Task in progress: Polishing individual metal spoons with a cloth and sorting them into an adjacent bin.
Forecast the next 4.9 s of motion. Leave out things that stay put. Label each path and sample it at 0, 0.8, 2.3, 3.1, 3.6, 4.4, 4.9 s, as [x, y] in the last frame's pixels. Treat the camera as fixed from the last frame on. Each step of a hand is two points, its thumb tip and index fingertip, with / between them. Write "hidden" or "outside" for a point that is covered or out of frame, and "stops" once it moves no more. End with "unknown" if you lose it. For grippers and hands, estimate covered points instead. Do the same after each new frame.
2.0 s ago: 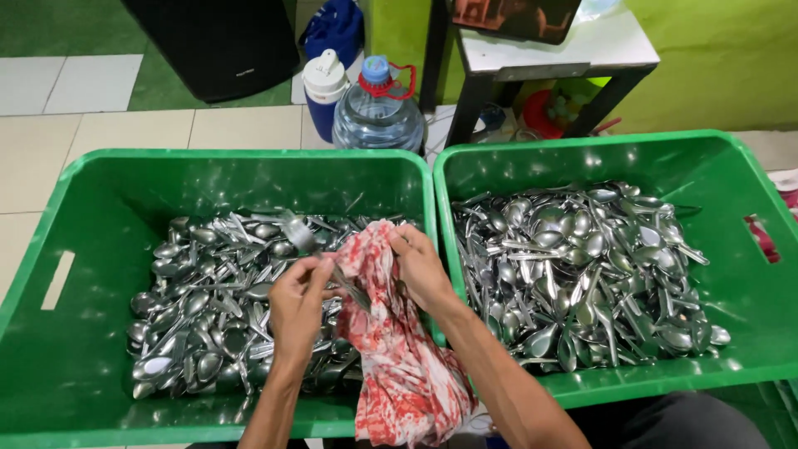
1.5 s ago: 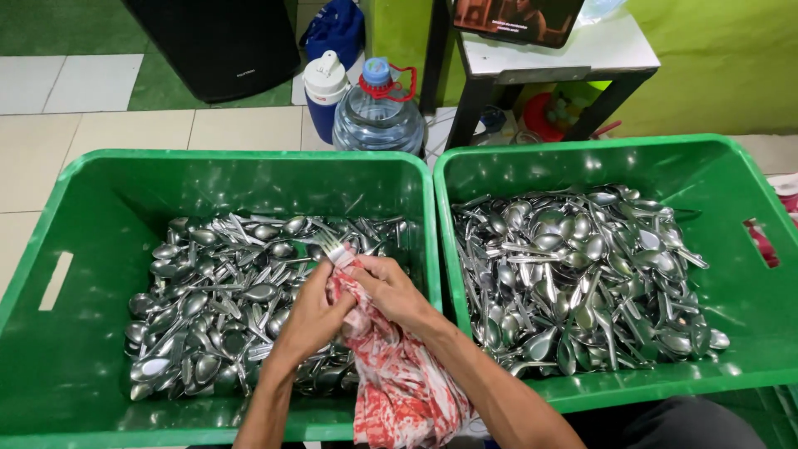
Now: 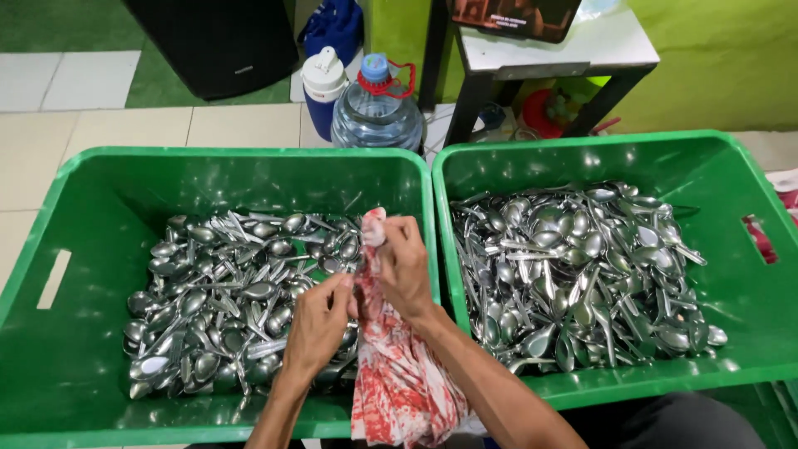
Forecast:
red and white cloth: [399, 355] [395, 341] [404, 336] [400, 362] [390, 390] [394, 400] [393, 402]
metal fork: [359, 267] [320, 255] [337, 254] [319, 250] [213, 262] hidden hidden
left hand: [346, 283]/[353, 310] [349, 255]/[355, 283] [332, 279]/[346, 273] [333, 262]/[321, 253] [161, 251]/[173, 237] [306, 263]/[308, 258] [313, 255]/[314, 255]
right hand: [378, 241]/[372, 232] [381, 251]/[368, 241] [384, 242]/[385, 227] [334, 284]/[330, 283] [337, 353]/[358, 349] [360, 360]/[365, 352] [355, 358]/[361, 350]

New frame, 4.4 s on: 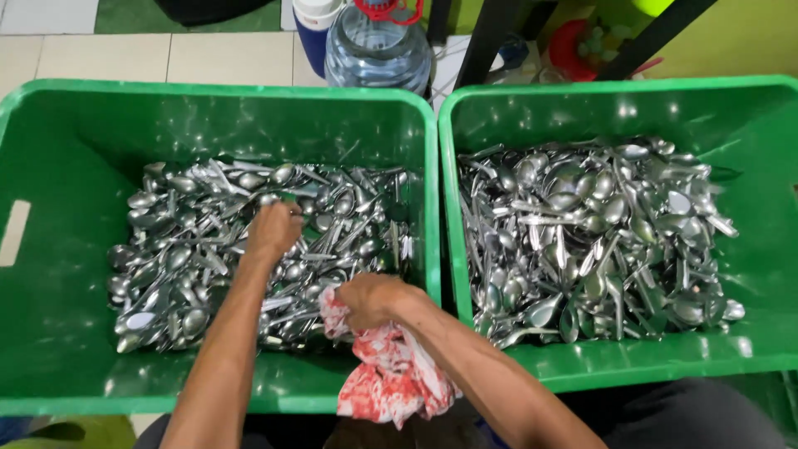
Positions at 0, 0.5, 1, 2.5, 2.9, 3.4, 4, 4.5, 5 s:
red and white cloth: [389, 368] [387, 371] [392, 341] [391, 340] [394, 328] [384, 315] [388, 320] [396, 321] [385, 337]
metal soup spoon: hidden [303, 197] [273, 230] [328, 243] [342, 228] [327, 242] [297, 207] [319, 214] [322, 222]
left hand: [299, 221]/[302, 216] [307, 213]/[308, 213] [246, 209]/[249, 210] [333, 250]/[341, 262] [329, 247]/[344, 254] [324, 235]/[344, 238] [303, 230]/[321, 223] [312, 241]/[316, 217] [325, 240]/[321, 204]
right hand: [354, 327]/[360, 318] [348, 326]/[355, 317] [362, 243]/[363, 228] [341, 237]/[352, 221] [371, 214]/[379, 206] [379, 200]/[373, 189] [367, 234]/[358, 240] [377, 219]/[372, 194] [343, 243]/[324, 226]

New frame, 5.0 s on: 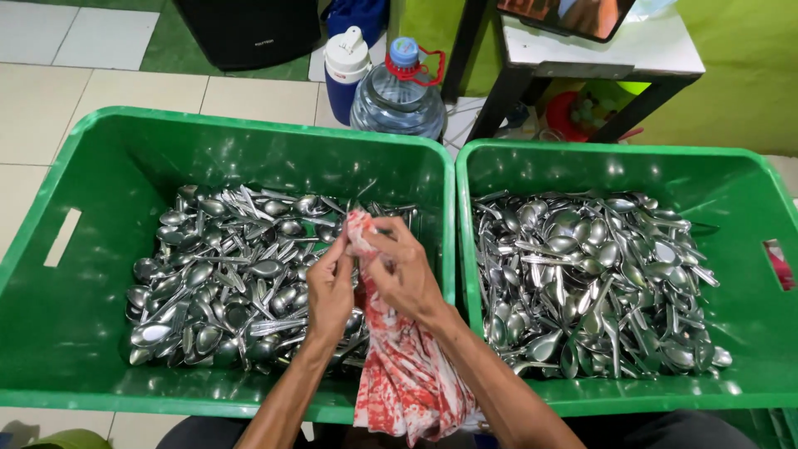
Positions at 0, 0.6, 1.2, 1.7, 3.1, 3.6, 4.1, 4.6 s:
red and white cloth: [401, 349] [407, 347] [401, 356] [411, 349] [397, 362] [408, 355] [404, 373] [399, 351]
metal soup spoon: [352, 239] [336, 230] [327, 229] [393, 182] [357, 227] [374, 239] [369, 281] [319, 262]
left hand: [353, 255]/[352, 223] [308, 224]/[310, 233] [310, 230]/[314, 232] [407, 297]/[401, 298] [346, 249]/[364, 282] [371, 276]/[373, 263] [350, 235]/[358, 210] [319, 230]/[335, 205]
right hand: [369, 260]/[353, 243] [372, 251]/[384, 255] [372, 258]/[366, 241] [403, 221]/[398, 223] [359, 257]/[357, 240] [379, 234]/[382, 245] [364, 236]/[356, 253] [394, 239]/[381, 238]

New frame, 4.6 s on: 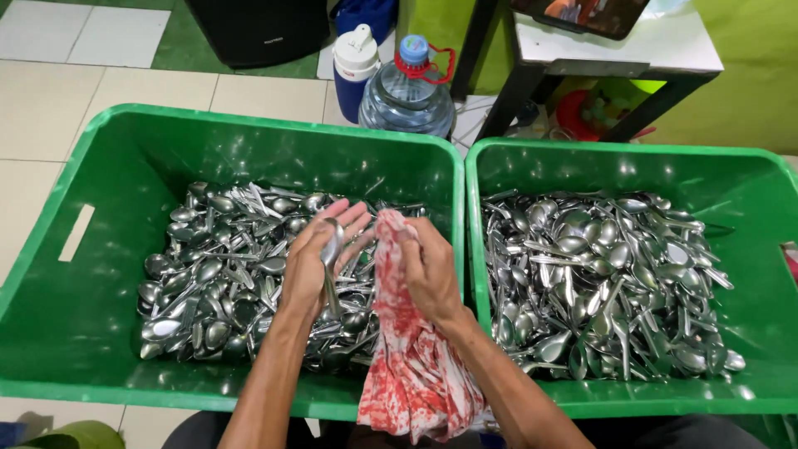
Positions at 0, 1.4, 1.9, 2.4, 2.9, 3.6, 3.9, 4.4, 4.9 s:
red and white cloth: [409, 349] [404, 368] [401, 359] [397, 366] [405, 368] [407, 377] [408, 389] [391, 387] [397, 389]
metal soup spoon: [330, 259] [321, 243] [329, 237] [318, 250] [351, 270] [360, 290] [323, 296] [471, 299] [603, 301]
left hand: [331, 228]/[346, 203] [281, 226]/[295, 212] [329, 230]/[324, 224] [281, 214]/[318, 196] [318, 235]/[352, 214] [338, 231]/[368, 216] [283, 226]/[306, 229] [333, 219]/[340, 210] [300, 263]/[304, 254]
right hand: [405, 238]/[392, 236] [361, 264]/[365, 258] [352, 270]/[355, 237] [347, 301]/[342, 303] [355, 270]/[351, 253] [359, 262]/[354, 252] [340, 301]/[324, 295] [354, 325]/[346, 313] [360, 334]/[363, 321]

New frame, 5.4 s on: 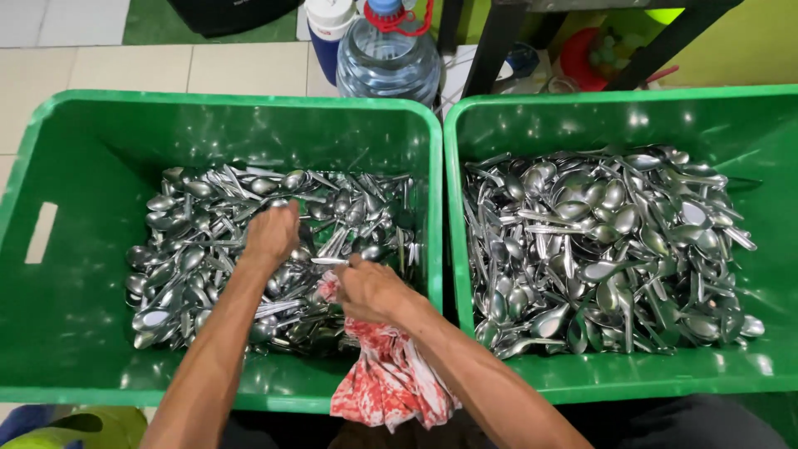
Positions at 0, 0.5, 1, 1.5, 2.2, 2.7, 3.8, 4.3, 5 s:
red and white cloth: [389, 372] [387, 353] [388, 335] [390, 338] [391, 340] [390, 342] [384, 369] [389, 374] [402, 349]
metal soup spoon: [297, 212] [275, 230] [313, 235] [347, 240] [346, 225] [310, 236] [325, 220] [295, 230] [378, 223]
left hand: [296, 227]/[292, 224] [246, 216]/[242, 219] [271, 209]/[272, 214] [336, 252]/[342, 234] [332, 227]/[350, 218] [292, 212]/[318, 196] [305, 224]/[340, 215] [264, 210]/[300, 195] [395, 275]/[408, 280]
right hand: [340, 305]/[342, 290] [338, 268]/[339, 265] [364, 228]/[375, 220] [363, 226]/[372, 217] [353, 238]/[358, 238] [360, 222]/[358, 223] [320, 248]/[320, 245] [320, 302]/[312, 304] [396, 204]/[392, 212]

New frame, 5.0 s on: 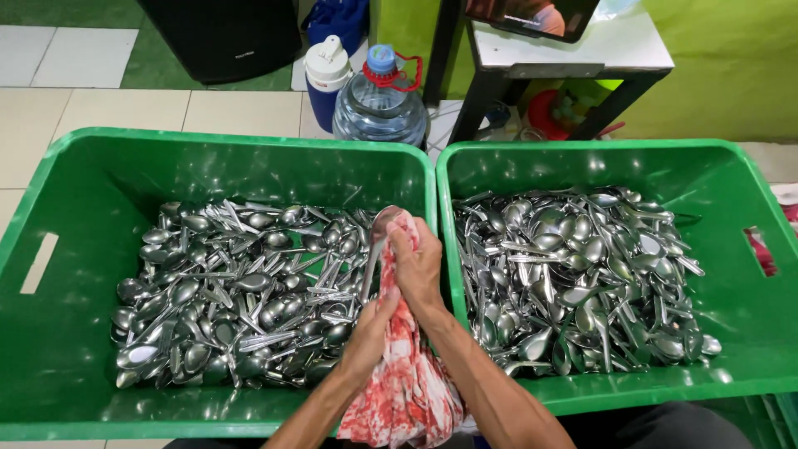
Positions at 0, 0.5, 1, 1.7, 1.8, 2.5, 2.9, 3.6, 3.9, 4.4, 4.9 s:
red and white cloth: [399, 362] [395, 362] [392, 354] [391, 363] [390, 373] [392, 360] [395, 361] [390, 373] [396, 370] [394, 364] [392, 381]
metal soup spoon: [378, 243] [371, 240] [349, 258] [333, 245] [332, 260] [354, 220] [356, 222] [343, 283] [343, 258] [347, 272] [328, 272]
left hand: [394, 289]/[402, 298] [351, 290]/[338, 281] [336, 285]/[331, 306] [320, 268]/[330, 278] [328, 271]/[336, 288] [339, 286]/[334, 275] [374, 286]/[361, 282] [338, 279]/[352, 270] [331, 284]/[340, 277] [341, 292]/[342, 260] [331, 292]/[328, 262]
right hand: [394, 226]/[390, 234] [385, 227]/[385, 236] [360, 246]/[362, 246] [355, 253]/[348, 242] [341, 259]/[334, 247] [387, 224]/[375, 228] [378, 228]/[368, 235] [357, 261]/[350, 248] [375, 245]/[369, 248] [369, 236]/[364, 227] [350, 269]/[344, 262]

